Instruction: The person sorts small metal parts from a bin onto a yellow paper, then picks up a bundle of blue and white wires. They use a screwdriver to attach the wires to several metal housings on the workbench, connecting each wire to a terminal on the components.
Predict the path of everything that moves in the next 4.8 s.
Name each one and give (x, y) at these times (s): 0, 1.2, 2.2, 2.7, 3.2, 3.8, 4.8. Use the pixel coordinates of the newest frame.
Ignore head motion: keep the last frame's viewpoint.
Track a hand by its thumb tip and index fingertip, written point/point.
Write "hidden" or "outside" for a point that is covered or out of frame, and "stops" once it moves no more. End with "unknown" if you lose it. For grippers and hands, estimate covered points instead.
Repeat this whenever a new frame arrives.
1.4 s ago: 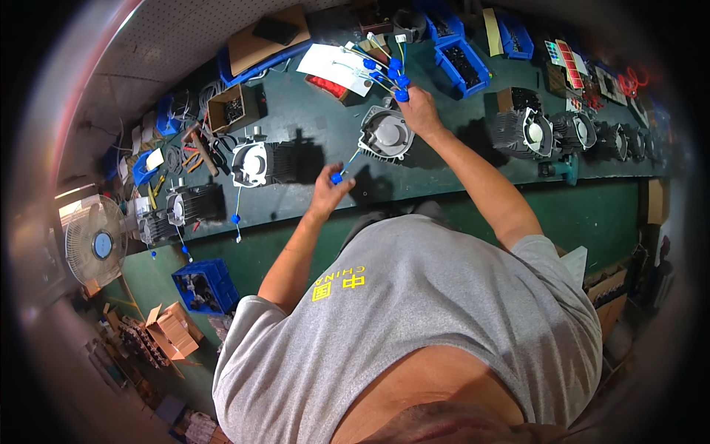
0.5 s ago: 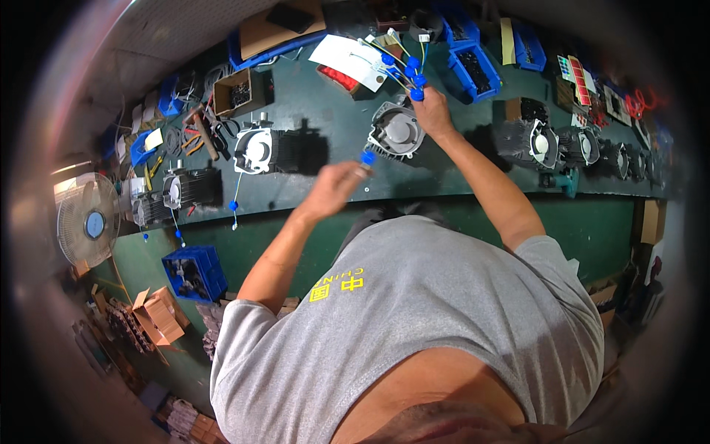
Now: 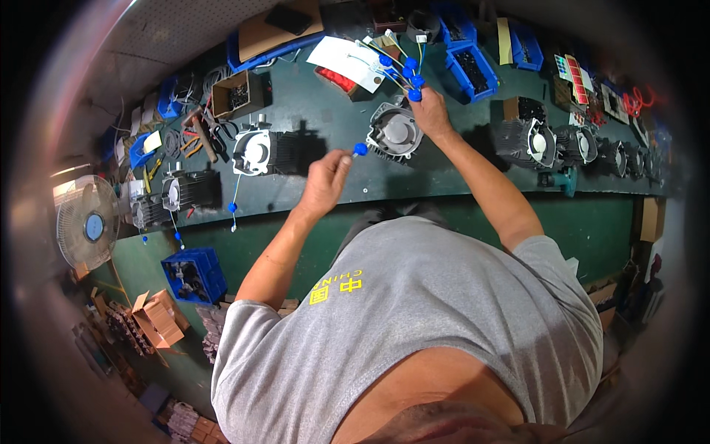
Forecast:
bundle of wires with blue caps: (409, 75) (515, 144) (569, 163) (563, 154) (557, 143) (548, 132) (549, 133)
single wire with blue cap: (361, 150) (329, 152) stops
single wire with blue cap: hidden (501, 123) (508, 133) (484, 126) (485, 135) (491, 143) (491, 143)
finned metal cylinder housing: (528, 143) (528, 143) (525, 139) (521, 138) (518, 137) (512, 143) (511, 143)
left hand: (344, 156)/(346, 156) (490, 148)/(500, 134) (516, 141)/(507, 138) (490, 129)/(484, 129) (491, 136)/(487, 139) (495, 145)/(492, 150) (495, 143)/(493, 149)
right hand: (408, 90)/(412, 92) (506, 166)/(503, 172) (552, 173)/(554, 175) (547, 158)/(562, 157) (548, 152)/(553, 154) (547, 148)/(550, 143) (547, 146)/(551, 146)

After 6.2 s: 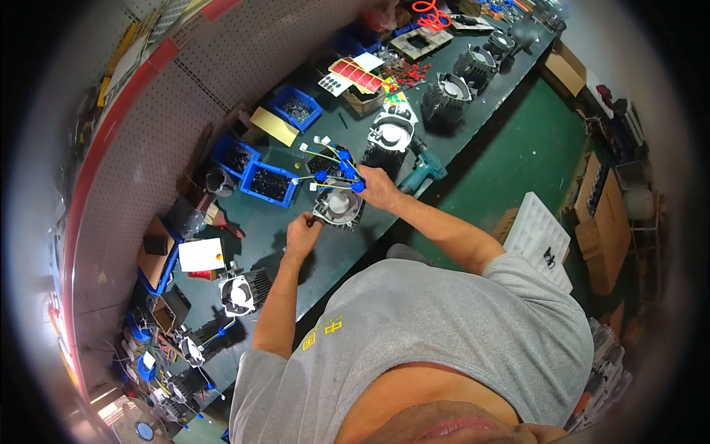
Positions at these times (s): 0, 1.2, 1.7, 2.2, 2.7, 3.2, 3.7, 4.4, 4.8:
single wire with blue cap: (309, 221) (316, 247) (312, 247) (309, 244) (287, 241) (307, 251) (316, 227) (307, 245) (300, 242)
left hand: (321, 221)/(315, 221) (314, 219)/(316, 220) (318, 218)/(321, 221) (320, 217)/(323, 221) (320, 223)/(316, 222) (323, 221)/(325, 226) (323, 223)/(321, 228) (318, 252)/(307, 236) (291, 253)/(296, 257)

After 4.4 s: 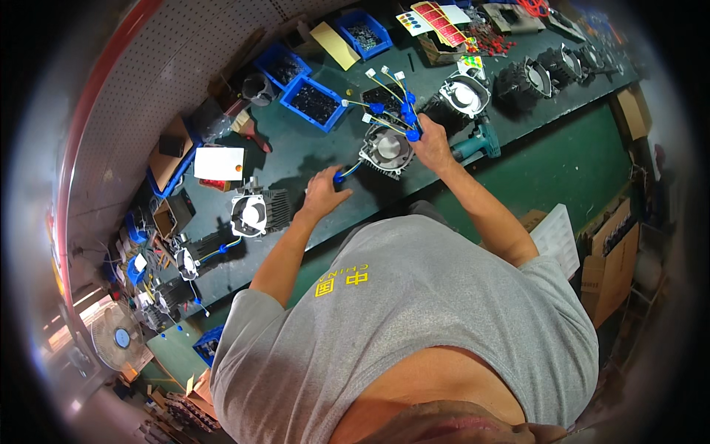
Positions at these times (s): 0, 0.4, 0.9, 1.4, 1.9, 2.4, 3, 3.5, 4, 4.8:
bundle of wires with blue caps: (404, 114) (406, 114) (407, 115) (409, 114) (407, 113) (404, 111) (392, 112) (405, 122) (414, 114) (500, 62)
single wire with blue cap: (338, 178) (333, 173) (331, 149) (336, 146) (362, 192) (348, 190) (302, 196) stops
single wire with blue cap: hidden hidden hidden hidden hidden hidden hidden hidden (385, 103) (459, 122)
finned metal cylinder housing: (387, 149) (389, 149) (389, 149) (390, 147) (388, 148) (389, 146) (344, 154) stops
left hand: (348, 188)/(341, 168) (321, 182)/(325, 187) (326, 159)/(328, 164) (330, 157)/(336, 163) (352, 176)/(345, 168) (372, 142)/(364, 147) (327, 149)/(320, 154) (327, 141)/(314, 128) (415, 130)/(409, 125) (460, 125)/(456, 123)
right hand: (408, 130)/(415, 126) (409, 131)/(415, 125) (412, 132)/(417, 126) (412, 130)/(419, 127) (410, 129)/(416, 122) (407, 129)/(410, 120) (378, 141)/(388, 132) (386, 153)/(397, 139) (416, 141)/(413, 135) (496, 80)/(493, 81)

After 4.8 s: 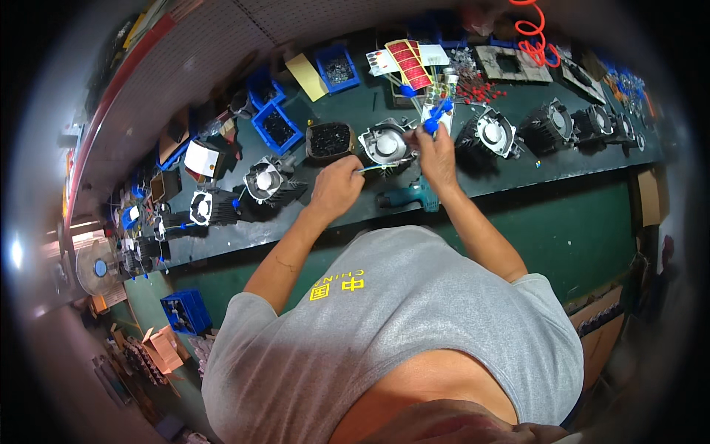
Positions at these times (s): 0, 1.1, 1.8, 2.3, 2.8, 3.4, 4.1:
bundle of wires with blue caps: (430, 111) (417, 114) (419, 112) (420, 113) (419, 113) stops
single wire with blue cap: (359, 171) (337, 167) (351, 157) (359, 153) (358, 152) (359, 155) (346, 185)
left hand: (358, 175)/(358, 172) (343, 165)/(346, 167) (352, 157)/(353, 161) (362, 153)/(361, 159) (362, 149)/(362, 157) (364, 151)/(361, 155) (365, 156)/(368, 163)

